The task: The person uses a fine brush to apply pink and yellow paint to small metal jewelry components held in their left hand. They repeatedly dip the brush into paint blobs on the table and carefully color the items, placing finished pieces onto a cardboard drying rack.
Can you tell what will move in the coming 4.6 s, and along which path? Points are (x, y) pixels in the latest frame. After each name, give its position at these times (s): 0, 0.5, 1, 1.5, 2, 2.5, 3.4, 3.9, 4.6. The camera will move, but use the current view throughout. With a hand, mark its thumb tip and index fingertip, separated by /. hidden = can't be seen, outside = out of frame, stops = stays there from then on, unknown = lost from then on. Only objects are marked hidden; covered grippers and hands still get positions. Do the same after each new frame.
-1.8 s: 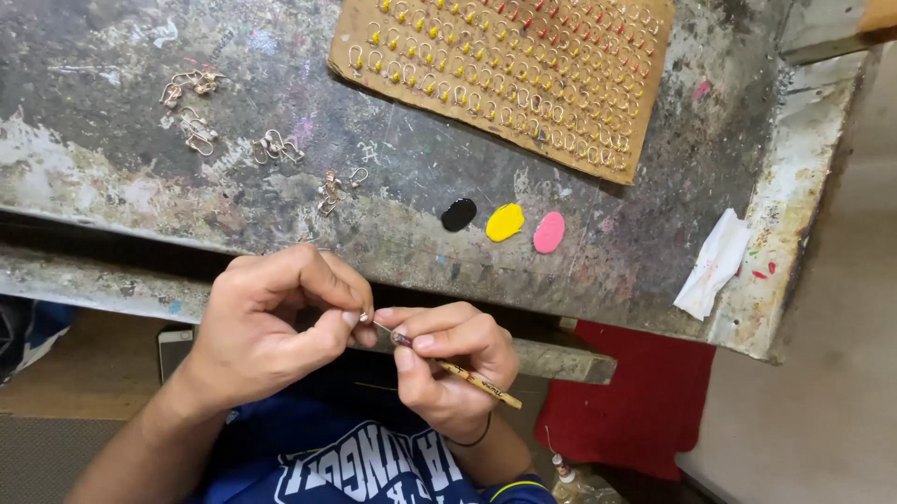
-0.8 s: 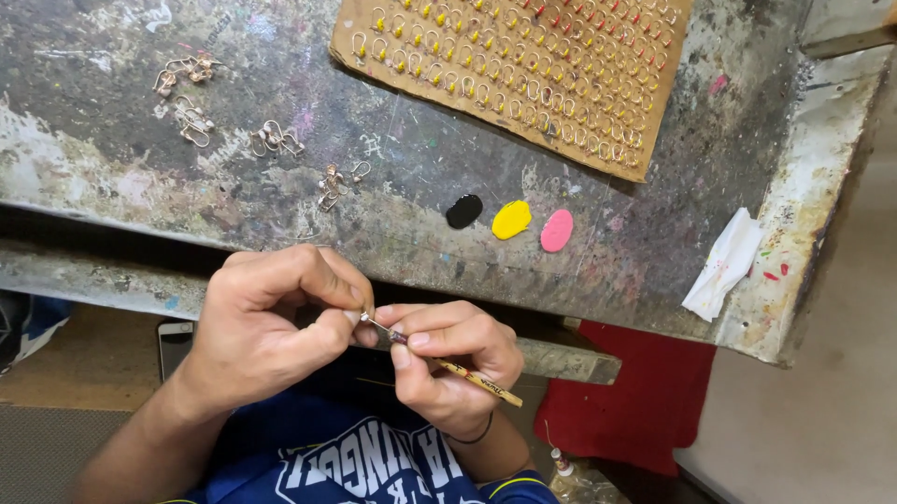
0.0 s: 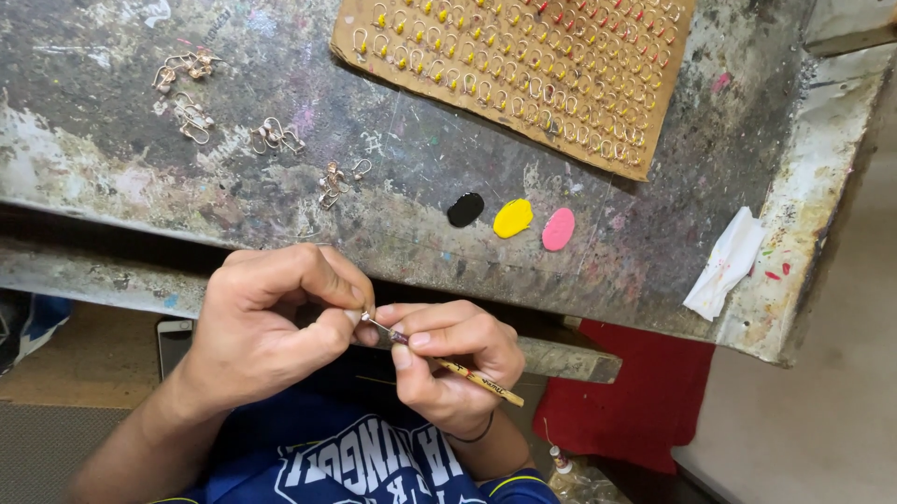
fine paintbrush with yellowish handle: (448, 365) (447, 366) (444, 365) (442, 366) (442, 367) (443, 367) (713, 335) (687, 340) (637, 289)
small metal earring hook: (364, 316) (363, 316) (363, 315) (363, 315) (363, 315) (362, 314) (372, 305) stops
left hand: (348, 308)/(343, 319) (345, 310)/(343, 317) (347, 310)/(341, 317) (348, 308)/(343, 318) (348, 310)/(343, 317) (347, 308)/(341, 319) (366, 307)/(361, 301) (371, 301)/(344, 316) (370, 305)/(345, 312)
right hand: (397, 344)/(419, 346) (396, 346)/(420, 347) (391, 347)/(415, 345) (391, 347)/(415, 345) (391, 346)/(414, 344) (391, 346)/(414, 344) (706, 297)/(718, 309) (659, 301)/(669, 300) (602, 255)/(603, 252)

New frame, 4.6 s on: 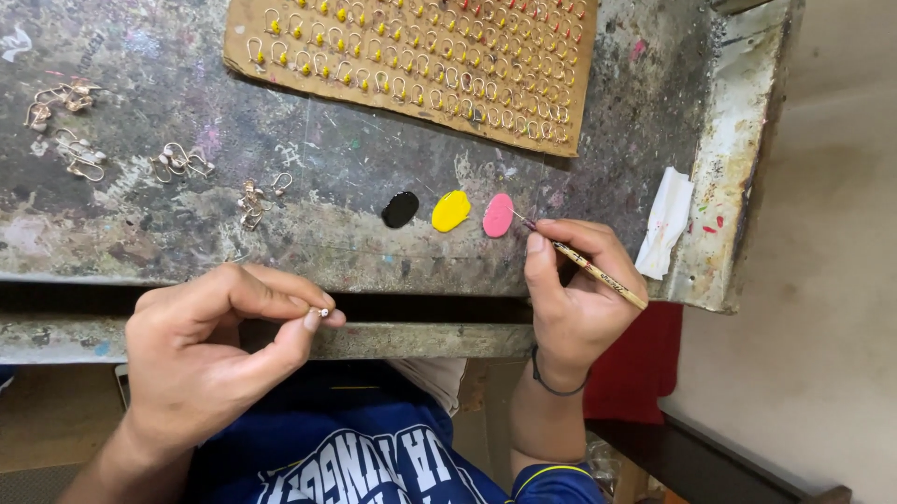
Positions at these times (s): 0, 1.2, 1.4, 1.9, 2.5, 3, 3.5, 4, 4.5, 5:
fine paintbrush with yellowish handle: (580, 260) (568, 278) (564, 272) (560, 275) (458, 366) (418, 350) stops
left hand: (317, 317)/(291, 328) (315, 317)/(298, 325) (313, 316)/(303, 322) stops
right hand: (544, 232)/(544, 229) (537, 250)/(543, 251) (534, 247)/(540, 250) (529, 249)/(535, 251) (427, 350)/(434, 342) (376, 335)/(399, 336) stops

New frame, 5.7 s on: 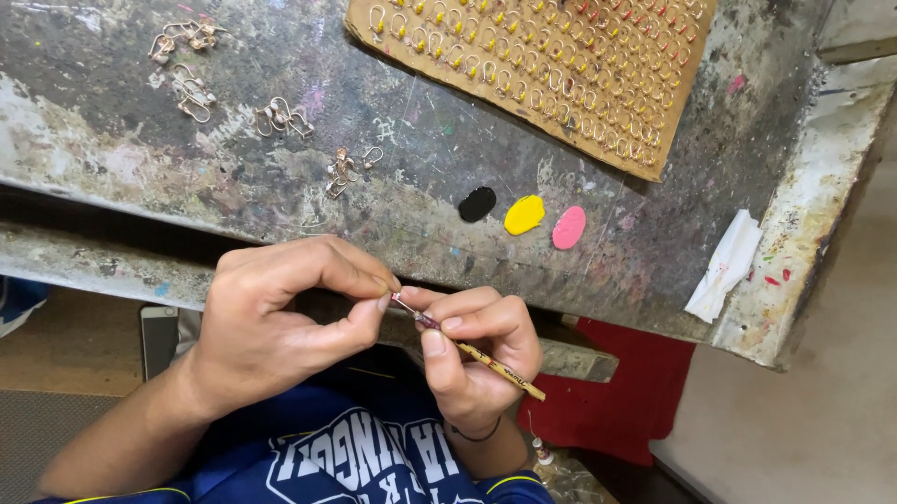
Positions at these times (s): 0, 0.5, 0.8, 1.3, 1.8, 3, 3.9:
fine paintbrush with yellowish handle: (469, 350) (469, 351) (469, 350) (470, 348) (685, 360) (616, 282) (624, 279)
right hand: (432, 327)/(455, 333) (433, 331)/(455, 334) (433, 329)/(452, 333) (433, 326)/(453, 330) (682, 299)/(689, 318) (576, 246)/(581, 250) (591, 246)/(595, 247)

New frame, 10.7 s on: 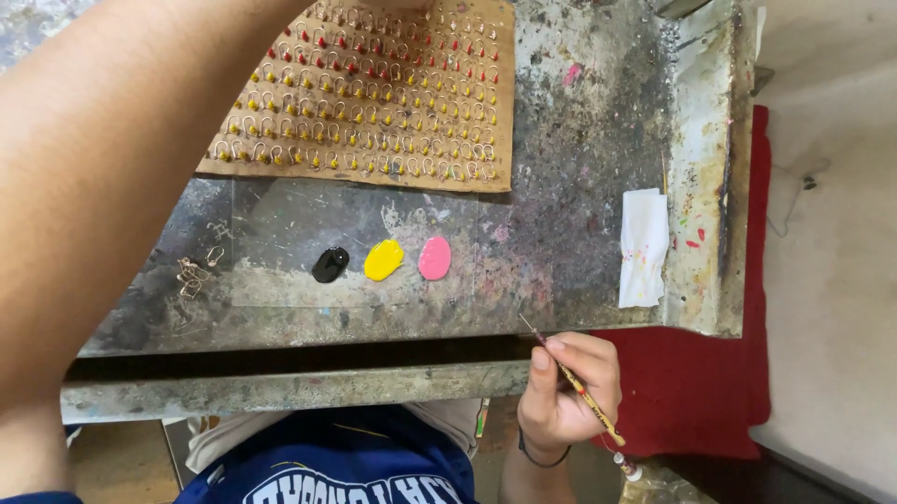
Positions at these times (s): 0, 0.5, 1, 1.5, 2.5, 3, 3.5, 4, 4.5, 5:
fine paintbrush with yellowish handle: (573, 379) (577, 381) (598, 385) (583, 392) (407, 304) (425, 306) (356, 431) (342, 423) stops
small metal earring hook: (213, 256) (213, 256) hidden hidden (283, 377) (281, 383) (270, 389) stops
right hand: (545, 351)/(555, 348) (549, 352)/(560, 350) (575, 367)/(588, 351) (561, 364)/(570, 359) (376, 280)/(369, 292) (395, 285)/(395, 286) (317, 411)/(338, 415) (300, 411)/(320, 408) stops

